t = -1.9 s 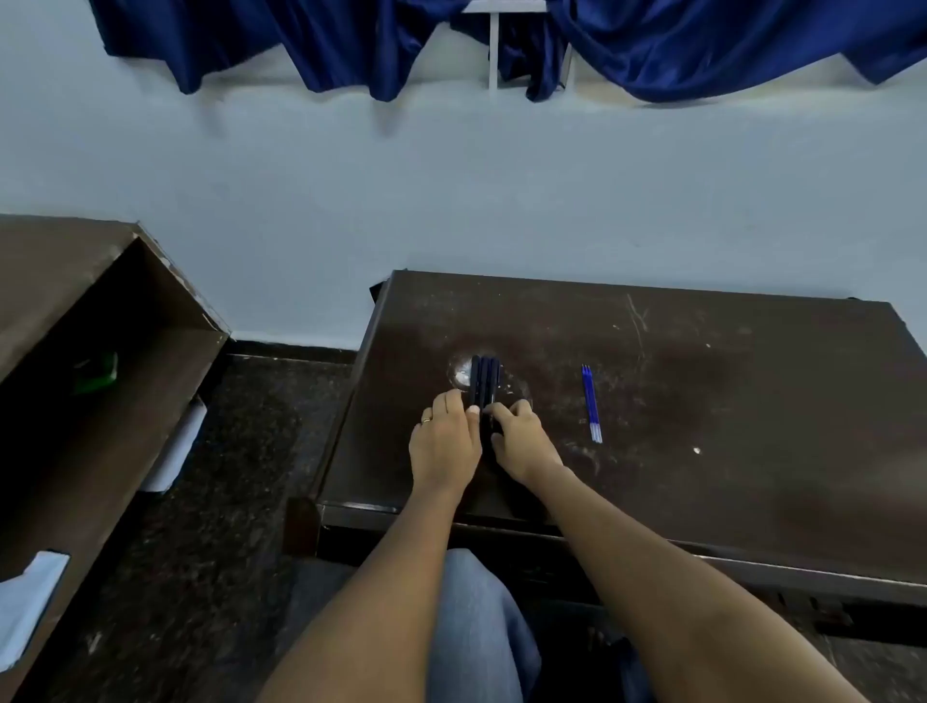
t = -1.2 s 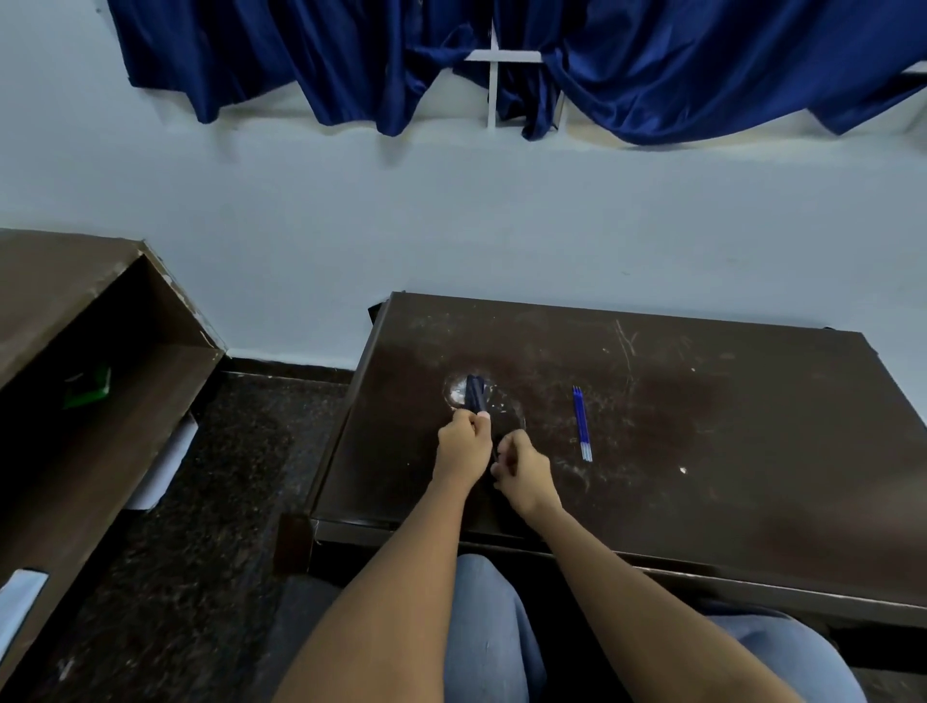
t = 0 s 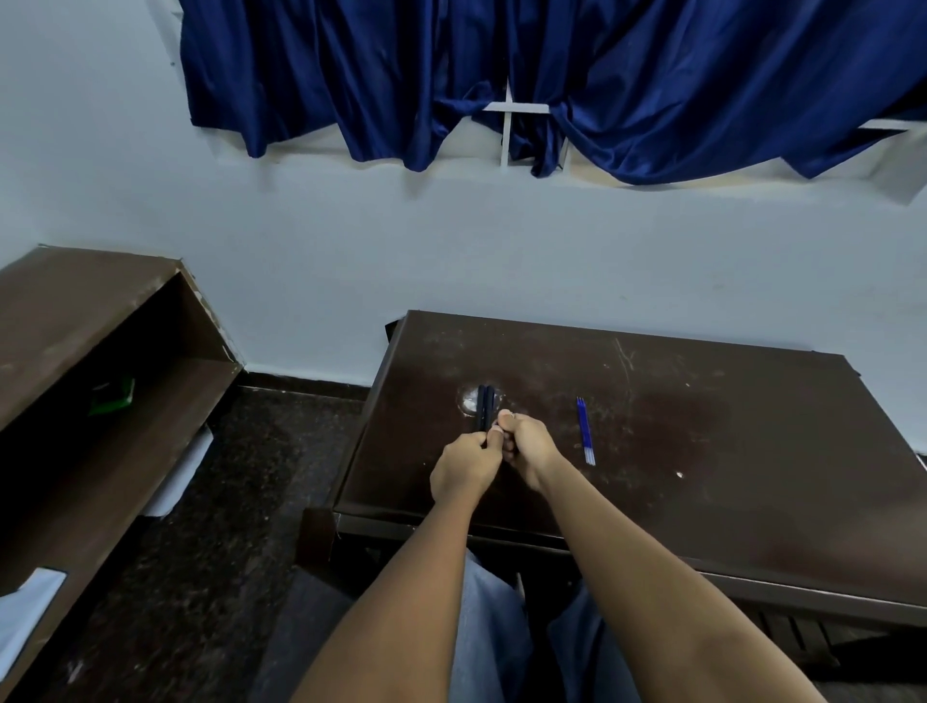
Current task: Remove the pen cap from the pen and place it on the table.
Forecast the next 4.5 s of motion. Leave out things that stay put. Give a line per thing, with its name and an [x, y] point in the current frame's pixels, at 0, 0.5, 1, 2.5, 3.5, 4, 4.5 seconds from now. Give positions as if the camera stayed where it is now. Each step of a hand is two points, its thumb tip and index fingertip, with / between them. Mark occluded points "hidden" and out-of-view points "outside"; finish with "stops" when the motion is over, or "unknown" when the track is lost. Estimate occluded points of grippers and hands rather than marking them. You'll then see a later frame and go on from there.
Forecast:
dark pen barrel: [490, 439] [488, 437] [477, 438] [510, 411] [516, 421] [504, 416] [491, 437]
dark pen cap: [501, 422] [497, 422] hidden [514, 448] stops
blue-tipped pen grip section: hidden hidden [480, 416] [536, 395] [547, 402] [526, 388] [541, 375]
left hand: [493, 428]/[496, 458] [488, 427]/[496, 459] [474, 437]/[487, 456] [510, 410]/[524, 427] [520, 416]/[534, 419] [505, 409]/[516, 405] [488, 434]/[502, 427]
right hand: [502, 419]/[499, 431] [499, 416]/[489, 423] [505, 432]/[524, 438] [525, 390]/[513, 381] [535, 391]/[520, 376] [520, 397]/[510, 371] [541, 384]/[539, 372]

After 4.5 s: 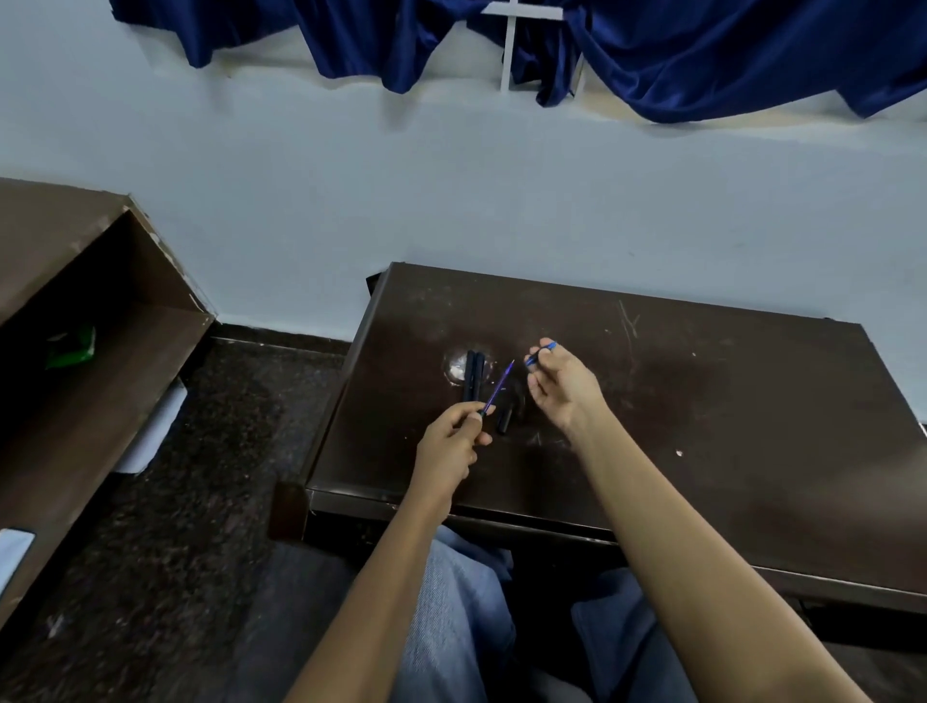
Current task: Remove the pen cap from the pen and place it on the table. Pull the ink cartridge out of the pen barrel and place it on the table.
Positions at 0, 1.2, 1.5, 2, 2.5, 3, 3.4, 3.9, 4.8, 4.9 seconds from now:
dark pen barrel: [479, 417] [462, 395] [464, 393] [472, 396] [478, 397] [487, 397] [487, 394] [486, 394] [501, 402] [501, 403]
blue-tipped pen grip section: [540, 354] [516, 394] [516, 394] [516, 394] [516, 394] [566, 419] [540, 410] [532, 408] [519, 405] [519, 405]
blue ink cartridge: [495, 393] [482, 346] [487, 321] [493, 334] [507, 337] stops
blue ink cartridge: [575, 372] [575, 372] [575, 372] [575, 372] [575, 372] [575, 372] [575, 372] [575, 372] [593, 378] [597, 370]
left hand: [476, 414]/[493, 406] [462, 394]/[473, 383] [464, 393]/[477, 384] [474, 396]/[488, 386] [480, 396]/[495, 387] [487, 396]/[502, 392] [487, 396]/[502, 392] [485, 395]/[502, 392] [498, 401]/[519, 400] [500, 402]/[521, 403]
right hand: [537, 357]/[536, 342] [476, 343]/[476, 341] [502, 319]/[493, 319] [513, 333]/[503, 330] [569, 356]/[582, 356] [561, 416]/[577, 411] [535, 418]/[548, 410] [516, 400]/[518, 404] [584, 403]/[595, 413] [588, 389]/[591, 407]

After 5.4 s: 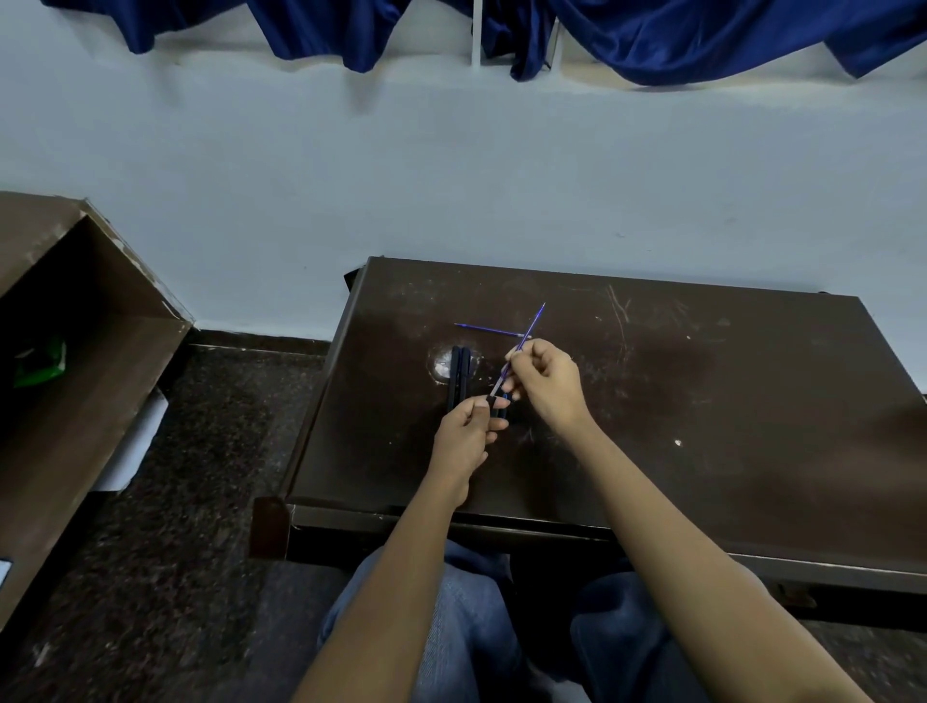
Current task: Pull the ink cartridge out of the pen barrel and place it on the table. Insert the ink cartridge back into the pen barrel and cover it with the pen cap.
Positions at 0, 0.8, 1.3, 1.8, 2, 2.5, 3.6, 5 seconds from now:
dark pen barrel: [488, 401] [479, 396] [499, 411] [523, 442] [534, 465] [566, 552] [531, 633] [524, 652]
blue-tipped pen grip section: [505, 407] [507, 396] [549, 360] [609, 357] [631, 383] [690, 474] [606, 617] [601, 636]
blue ink cartridge: [519, 348] [464, 376] [551, 551] hidden hidden hidden hidden hidden
left hand: [486, 399]/[511, 401] [477, 397]/[502, 392] [493, 407]/[520, 408] [510, 436]/[548, 434] [518, 454]/[564, 456] [556, 537]/[614, 563] [520, 631]/[571, 650] [529, 602]/[569, 651]
right hand: [516, 356]/[509, 364] [507, 406]/[512, 399] [546, 357]/[545, 356] [597, 338]/[594, 345] [615, 356]/[613, 353] [663, 427]/[647, 410] [589, 567]/[580, 559] [580, 585]/[581, 582]

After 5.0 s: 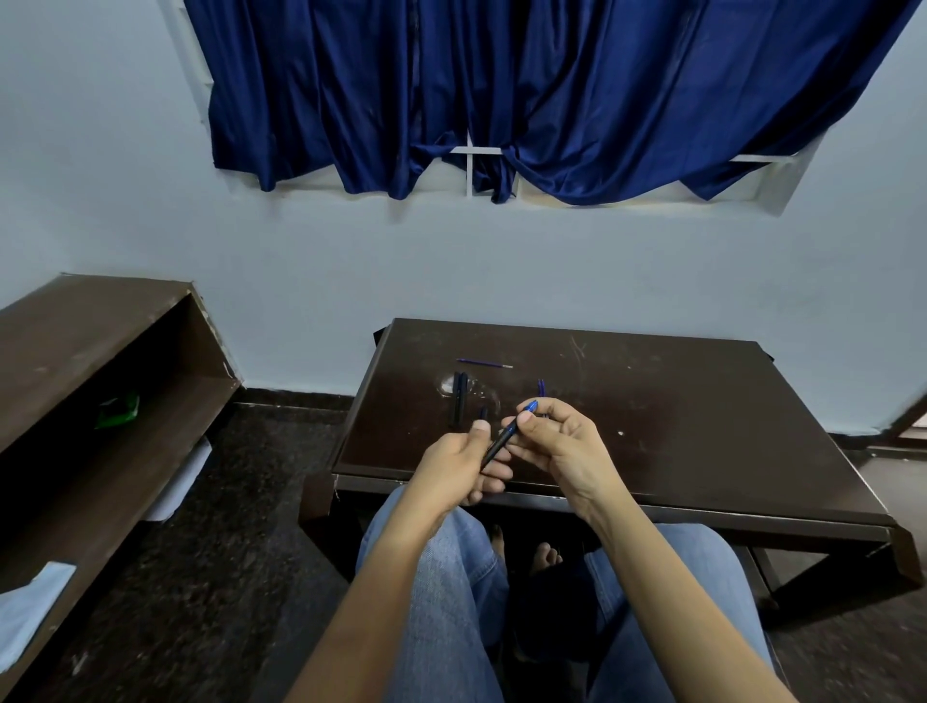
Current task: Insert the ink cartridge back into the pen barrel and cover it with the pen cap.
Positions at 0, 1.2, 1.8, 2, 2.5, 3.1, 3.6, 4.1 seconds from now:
dark pen barrel: [490, 452] [496, 448] [496, 437] [491, 435] [480, 418] [459, 412] [464, 408] [474, 395]
dark pen cap: [484, 412] [484, 412] [484, 412] [484, 412] [484, 412] [497, 415] [508, 418] [500, 352]
blue-tipped pen grip section: [521, 417] [519, 410] [515, 414] [506, 408] [494, 403] [465, 399] [471, 394] [483, 379]
left hand: [491, 421]/[513, 454] [500, 430]/[523, 454] [488, 428]/[501, 460] [491, 433]/[501, 458] [473, 422]/[484, 442] [452, 419]/[470, 429] [459, 413]/[477, 425] [467, 408]/[488, 414]
right hand: [517, 417]/[516, 411] [515, 409]/[499, 402] [501, 415]/[495, 411] [501, 419]/[485, 400] [488, 411]/[479, 408] [480, 415]/[485, 404] [501, 431]/[501, 416] [494, 361]/[500, 338]

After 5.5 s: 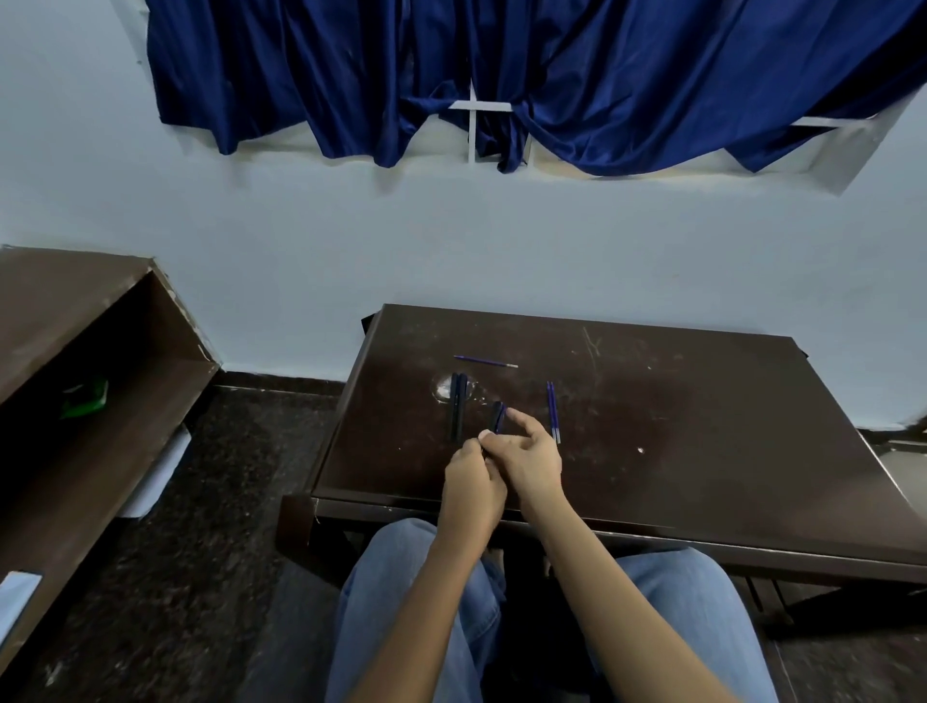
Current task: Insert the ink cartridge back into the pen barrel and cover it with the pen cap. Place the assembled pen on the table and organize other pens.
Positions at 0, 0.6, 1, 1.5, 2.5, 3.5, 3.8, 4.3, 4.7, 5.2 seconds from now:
dark pen barrel: [491, 432] [505, 438] [513, 424] [512, 423] [511, 412] stops
dark pen cap: [498, 413] [506, 399] [508, 387] stops
dark pen barrel: [461, 409] [461, 409] [461, 409] [461, 409] [469, 438] [469, 436] [458, 438] [451, 433] [458, 430] [464, 395]
dark pen cap: [462, 386] [462, 386] [462, 386] [462, 386] [467, 415] [483, 420] [480, 406] [481, 426] [483, 429] [485, 433]
blue-tipped pen grip section: hidden hidden hidden hidden hidden hidden [463, 422] [453, 411] [464, 404] [476, 364]
left hand: [486, 453]/[484, 441] [477, 450]/[476, 438] [467, 442]/[470, 435] [465, 444]/[470, 439] [446, 441]/[451, 438] [466, 432]/[484, 444] [460, 433]/[478, 442] [453, 434]/[470, 431] [459, 431]/[475, 438] [460, 404]/[477, 410]
right hand: [483, 431]/[505, 410] [500, 415]/[505, 410] [507, 399]/[506, 402] [506, 393]/[509, 393] [468, 453]/[483, 441] [466, 417]/[473, 435] [480, 396]/[473, 402] [469, 428]/[483, 425] [459, 407]/[460, 419] [466, 367]/[456, 371]

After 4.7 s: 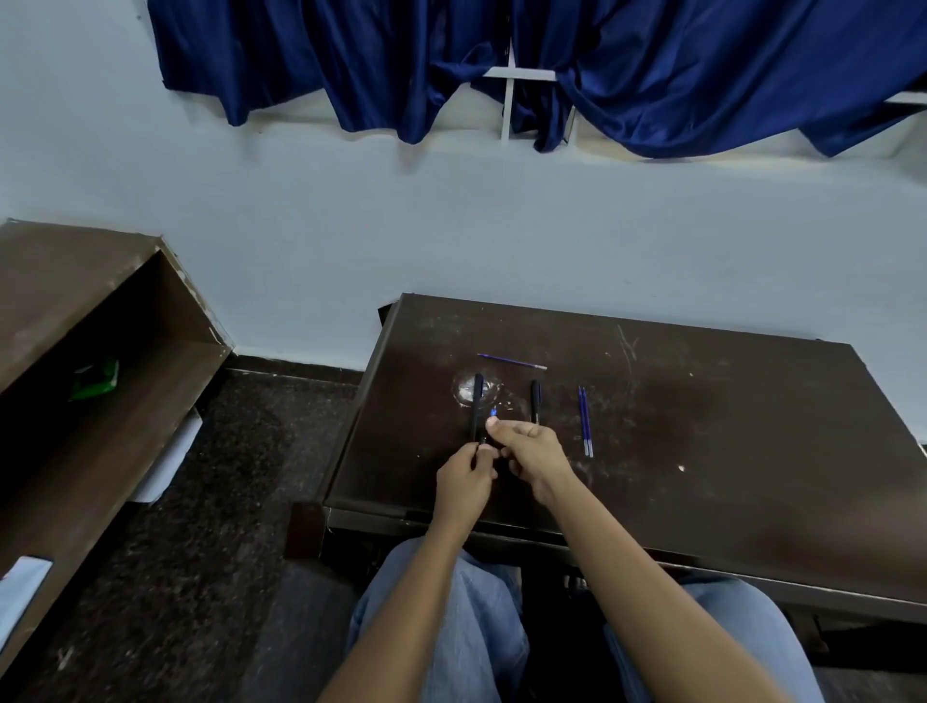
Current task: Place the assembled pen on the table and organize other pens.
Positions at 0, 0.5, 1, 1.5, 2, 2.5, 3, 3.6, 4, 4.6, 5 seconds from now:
dark pen barrel: [484, 442] [499, 421] [516, 425] [528, 449] [520, 441] [504, 412] [469, 428] [465, 425] [487, 422] [475, 410] [477, 408]
blue-tipped pen grip section: [492, 416] [513, 381] [529, 365] [540, 369] [532, 367] [516, 358] [519, 365] [499, 419] stops
blue ink cartridge: hidden hidden hidden hidden hidden hidden [483, 388] [474, 402] [495, 399] [502, 341] [496, 355]
left hand: [486, 445]/[504, 454] [493, 425]/[514, 435] [513, 407]/[543, 419] [522, 417]/[552, 431] [515, 420]/[553, 430] [508, 400]/[531, 378] [470, 416]/[495, 393] [467, 424]/[484, 403] [489, 425]/[498, 407] [477, 416]/[491, 397] [478, 416]/[493, 397]
right hand: [487, 419]/[487, 432] [501, 383]/[490, 387] [523, 372]/[509, 353] [529, 371]/[517, 371] [528, 377]/[502, 348] [513, 367]/[498, 335] [515, 379]/[509, 376] [494, 423]/[501, 420] [493, 398]/[489, 399] [511, 344]/[506, 343] [503, 351]/[500, 354]

